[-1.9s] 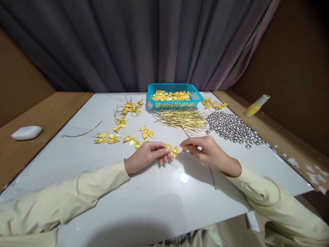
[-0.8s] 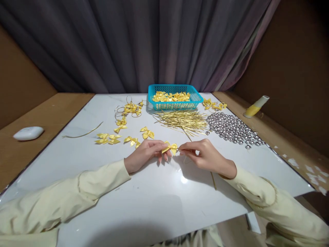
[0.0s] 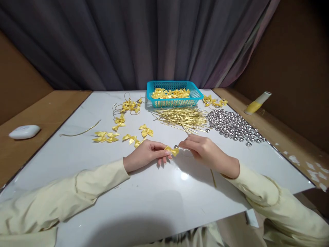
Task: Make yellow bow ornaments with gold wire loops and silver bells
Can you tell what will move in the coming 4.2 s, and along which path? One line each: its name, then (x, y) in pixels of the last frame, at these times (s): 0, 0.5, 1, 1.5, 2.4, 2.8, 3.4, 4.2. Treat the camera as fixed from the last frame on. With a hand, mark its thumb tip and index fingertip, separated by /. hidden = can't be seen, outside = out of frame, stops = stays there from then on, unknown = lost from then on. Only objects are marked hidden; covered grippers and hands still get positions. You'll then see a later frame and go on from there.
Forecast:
yellow ribbon bow: (173, 150) (173, 154) (173, 154) (173, 153) (173, 155) (173, 155) (173, 157) (175, 154)
right hand: (190, 146)/(180, 150) (194, 150)/(180, 152) (193, 153)/(181, 154) (193, 151)/(182, 153) (193, 154)/(181, 155) stops

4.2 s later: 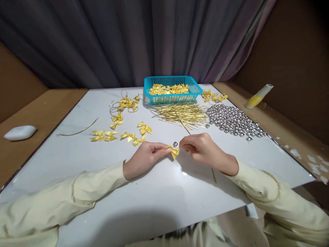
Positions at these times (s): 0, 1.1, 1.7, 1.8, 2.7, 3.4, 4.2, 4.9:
yellow ribbon bow: (173, 152) (174, 154) (175, 160) (175, 160) (179, 147) (186, 137) (185, 138) (181, 154)
thin gold wire: (179, 150) (179, 151) hidden hidden (185, 149) (193, 146) (193, 148) (177, 161)
left hand: (172, 150)/(175, 155) (172, 152)/(175, 158) (174, 155)/(175, 164) (175, 155)/(176, 164) (171, 140)/(175, 150) (175, 157)/(187, 175) (171, 180)/(195, 178) (183, 171)/(178, 148)
right hand: (194, 150)/(181, 152) (186, 148)/(179, 154) (189, 153)/(176, 158) (189, 153)/(176, 158) (188, 141)/(185, 147) (189, 135)/(190, 138) (188, 137)/(189, 140) (185, 151)/(186, 155)

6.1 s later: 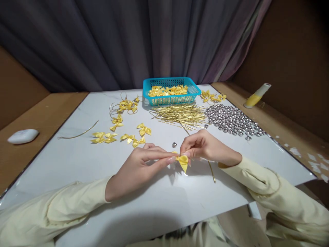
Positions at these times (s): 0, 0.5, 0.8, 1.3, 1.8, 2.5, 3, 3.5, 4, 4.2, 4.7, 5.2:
yellow ribbon bow: (181, 161) (181, 159) (180, 162) (176, 159) (175, 159) (175, 160) (172, 153) (172, 154) (173, 156) (171, 160) (174, 152) (168, 132)
left hand: (173, 160)/(183, 157) (173, 160)/(181, 160) (177, 158)/(176, 155) (172, 153)/(168, 166) (171, 154)/(167, 167) (173, 152)/(168, 168) (170, 147)/(172, 155) (170, 148)/(172, 156) (172, 149)/(175, 159) (171, 153)/(173, 164) (176, 151)/(178, 158) (171, 136)/(172, 145)
right hand: (182, 157)/(183, 159) (182, 155)/(183, 158) (184, 154)/(184, 161) (178, 148)/(182, 154) (178, 151)/(179, 158) (173, 148)/(175, 145) (168, 164)/(159, 157) (165, 161)/(165, 155) (163, 166)/(167, 160) (163, 166)/(167, 164) (167, 166)/(170, 166) (162, 163)/(169, 163)

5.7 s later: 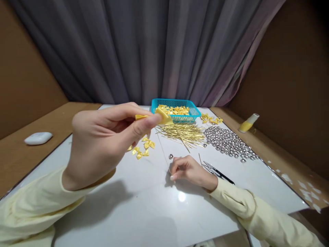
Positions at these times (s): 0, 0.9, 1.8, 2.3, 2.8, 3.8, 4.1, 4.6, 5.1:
yellow ribbon bow: (156, 117) (178, 143) (182, 166) (186, 166) (194, 161) (197, 168) (198, 170) (199, 175) (199, 176)
thin gold wire: (162, 150) hidden (191, 177) (196, 168) (201, 167) (211, 173) (214, 179) (214, 189) (216, 192)
left hand: (156, 120)/(157, 122) (183, 146)/(183, 148) (190, 163)/(186, 171) (187, 163)/(194, 165) (193, 161)/(197, 169) (184, 172)/(197, 173) (181, 173)/(194, 176) (183, 177)/(198, 180) (182, 183)/(205, 185)
right hand: (167, 179)/(174, 179) (252, 237)/(256, 238) (202, 177)/(196, 166) (197, 177)/(192, 172) (200, 176)/(196, 170) (204, 183)/(204, 172) (207, 187)/(208, 176) (206, 194)/(209, 181) (206, 199)/(213, 185)

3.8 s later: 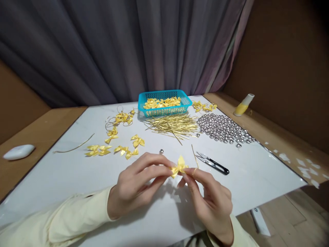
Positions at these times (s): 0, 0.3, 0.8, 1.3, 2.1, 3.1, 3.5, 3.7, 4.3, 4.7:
yellow ribbon bow: (179, 167) (179, 170) (179, 176) (178, 178) (174, 169) (169, 170) (164, 167) (163, 167) (162, 171) (161, 172)
thin gold wire: (193, 172) (196, 179) (195, 191) (196, 194) (183, 178) (179, 180) (178, 184) stops
left hand: (164, 174)/(176, 175) (161, 175)/(173, 179) (162, 180)/(176, 183) (158, 189)/(181, 189) (172, 163)/(174, 172) (176, 180)/(176, 181) (175, 178)/(169, 176) (176, 177)/(171, 175) (178, 178)/(170, 182) (177, 177)/(170, 183)
right hand: (189, 181)/(186, 171) (192, 185)/(187, 176) (190, 195)/(186, 183) (189, 200)/(190, 189) (180, 181)/(175, 180) (182, 187)/(179, 185) (181, 193)/(176, 189) (181, 192)/(175, 188) (183, 194)/(177, 184) (184, 194)/(177, 182)

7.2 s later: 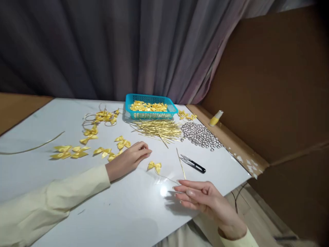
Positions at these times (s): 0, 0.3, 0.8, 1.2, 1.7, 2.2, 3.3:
thin gold wire: (170, 180) (171, 176) (167, 177) (164, 179) (160, 180) (152, 184) hidden
left hand: (149, 154)/(154, 155) (154, 155)/(156, 154) (163, 171)/(165, 183) (163, 174)/(166, 185) (163, 177)/(165, 186) unknown
right hand: (188, 192)/(180, 181) (183, 185)/(178, 182) (173, 177)/(171, 182) (168, 179)/(165, 185) (165, 181)/(159, 179) (166, 191)/(154, 185) (156, 192)/(144, 194)

